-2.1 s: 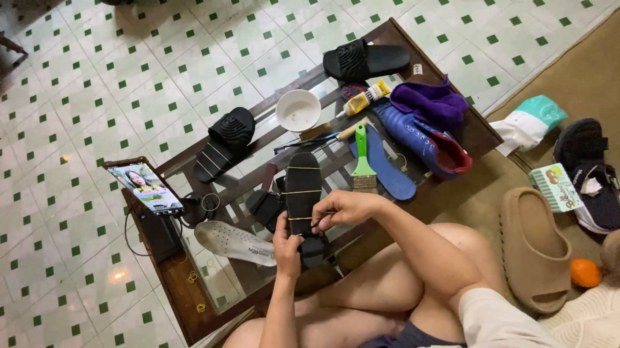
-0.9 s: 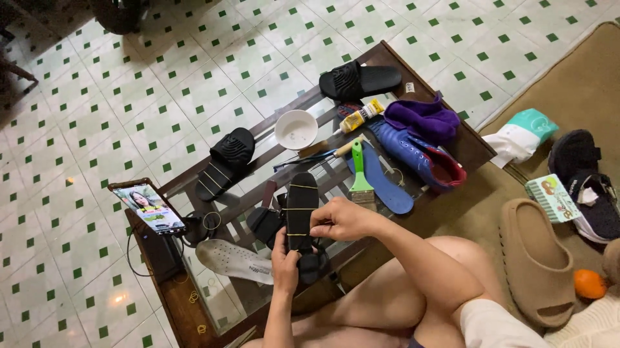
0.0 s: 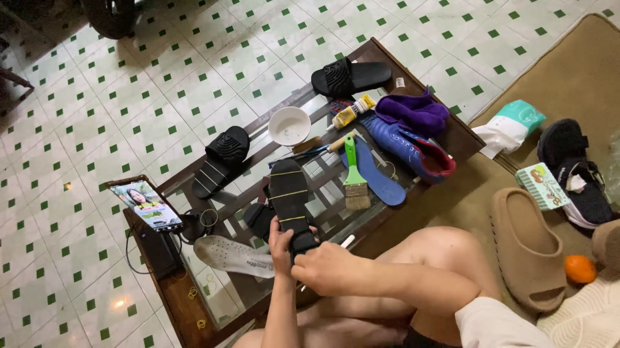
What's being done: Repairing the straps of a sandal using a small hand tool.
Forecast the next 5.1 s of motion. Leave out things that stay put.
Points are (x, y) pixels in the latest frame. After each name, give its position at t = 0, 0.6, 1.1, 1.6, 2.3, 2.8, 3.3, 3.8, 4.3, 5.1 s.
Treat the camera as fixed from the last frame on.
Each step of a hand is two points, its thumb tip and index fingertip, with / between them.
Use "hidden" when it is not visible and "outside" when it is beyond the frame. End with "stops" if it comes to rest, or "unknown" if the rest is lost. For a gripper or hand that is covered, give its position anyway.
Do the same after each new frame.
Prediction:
left hand: (290, 234)/(288, 213) (284, 241)/(275, 213) (282, 249)/(275, 214) (283, 250)/(271, 218) (286, 245)/(270, 216) (283, 244)/(273, 220) (287, 251)/(285, 220) (292, 252)/(283, 223) stops
right hand: (303, 275)/(306, 273) (303, 257)/(307, 258) (304, 214)/(298, 209) (295, 233)/(291, 232) (289, 239)/(289, 236) (289, 240)/(285, 242) (300, 246)/(292, 244) (298, 240)/(297, 240) stops

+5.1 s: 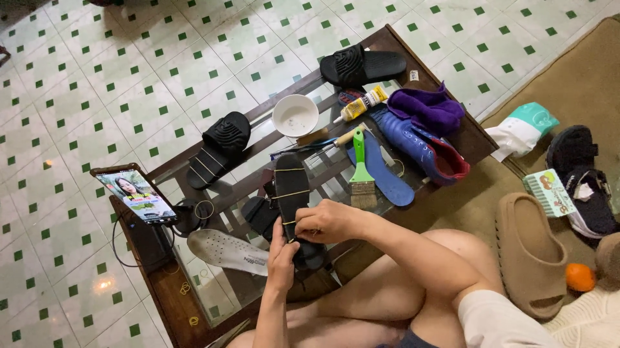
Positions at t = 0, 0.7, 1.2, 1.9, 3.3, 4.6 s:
right hand: (304, 234)/(303, 233) (309, 230)/(313, 223) (308, 225)/(307, 220) (302, 221)/(300, 210) (298, 234)/(296, 234) (296, 241)/(292, 242)

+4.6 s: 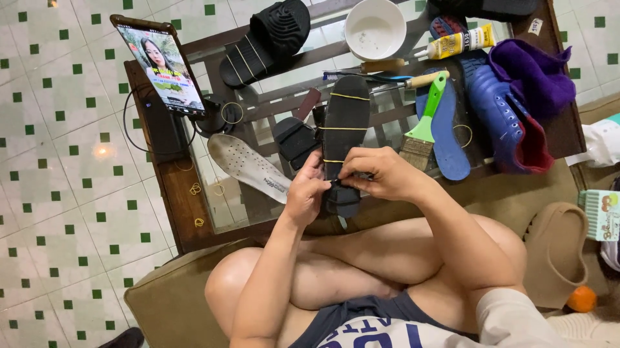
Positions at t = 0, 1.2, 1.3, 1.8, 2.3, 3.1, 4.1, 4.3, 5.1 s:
black sandal with yellow rubber bands around its sole: (345, 143) (336, 138) (330, 132) (322, 128) (324, 128) (332, 127) (342, 130) stops
small thin metal hand tool: hidden hidden hidden (379, 172) (369, 170) (352, 168) (356, 166) (364, 162) (361, 174)
left hand: (331, 188)/(334, 144) (339, 176)/(320, 138) (333, 175)/(318, 136) (329, 168)/(315, 131) (329, 166)/(318, 130) (342, 164)/(313, 132) (333, 170)/(326, 133) (351, 160)/(323, 126) (338, 169)/(327, 145)
right hand: (344, 180)/(341, 180) (346, 173)/(353, 174) (354, 153)/(355, 157) (377, 129)/(370, 127) (390, 111)/(379, 113) (344, 160)/(344, 158) (347, 166)/(352, 164) (355, 165)/(360, 160) (353, 177)/(360, 174)

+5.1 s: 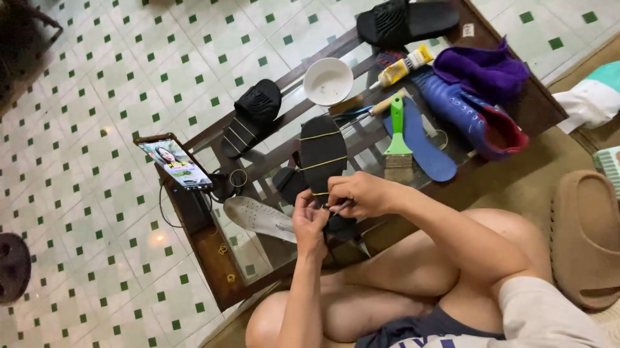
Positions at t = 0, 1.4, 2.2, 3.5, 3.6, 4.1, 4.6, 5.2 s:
black sandal with yellow rubber bands around its sole: (325, 172) (342, 191) (347, 186) (337, 180) (339, 180) (335, 180) stops
small thin metal hand tool: (340, 206) (343, 236) (344, 230) (338, 227) (339, 226) (337, 226) (337, 223) (331, 231)
left hand: (328, 206)/(314, 189) (342, 232)/(328, 207) (335, 227)/(330, 204) (332, 221)/(327, 195) (331, 219)/(326, 194) (326, 218)/(324, 193) stops
right hand: (333, 210)/(339, 206) (337, 228)/(343, 231) (347, 219)/(341, 219) (346, 219)/(345, 215) (346, 219)/(344, 214) (343, 216)/(340, 213) (338, 211)/(331, 212) (334, 210)/(337, 209)

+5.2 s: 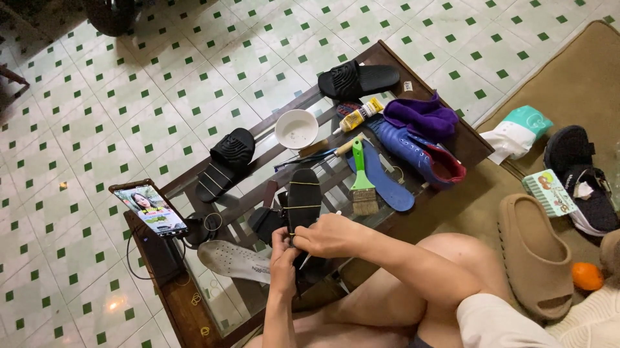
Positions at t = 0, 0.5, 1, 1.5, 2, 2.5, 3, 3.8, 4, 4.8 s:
small thin metal hand tool: (304, 261) (303, 251) (300, 257) (305, 248) (304, 260) (309, 243) (309, 253) (311, 251) (312, 239) (311, 236)
right hand: (306, 241)/(309, 239) (312, 244)/(292, 241) (307, 248)/(304, 240) (311, 247)/(295, 243) (306, 243)/(306, 238) (313, 246)/(304, 240) (309, 239)/(305, 236) (307, 238)/(303, 234) (310, 245)/(299, 236) (310, 242)/(298, 237)

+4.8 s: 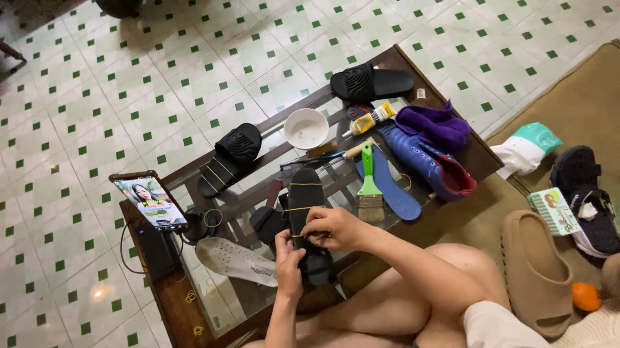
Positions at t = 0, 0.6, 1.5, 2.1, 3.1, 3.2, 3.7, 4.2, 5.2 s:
black sandal with yellow rubber bands around its sole: (307, 217) (304, 220) (301, 219) (301, 220) (295, 212) (294, 209) (298, 204) (301, 207) (308, 207)
small thin metal hand tool: (318, 235) (318, 234) (319, 232) (318, 241) (342, 271) (349, 299) hidden hidden hidden
left hand: (301, 254)/(298, 230) (298, 253)/(294, 230) (297, 253)/(293, 232) (296, 254)/(291, 232) (299, 246)/(291, 224) (298, 245)/(290, 221) (306, 241)/(294, 224) (309, 244)/(294, 221) (310, 250)/(299, 222)
right hand: (316, 241)/(305, 235) (315, 231)/(311, 228) (319, 237)/(310, 230) (318, 234)/(317, 229) (348, 281)/(338, 275) (357, 303)/(347, 307) (316, 255)/(310, 238) (309, 248)/(307, 245) (301, 228)/(305, 221)

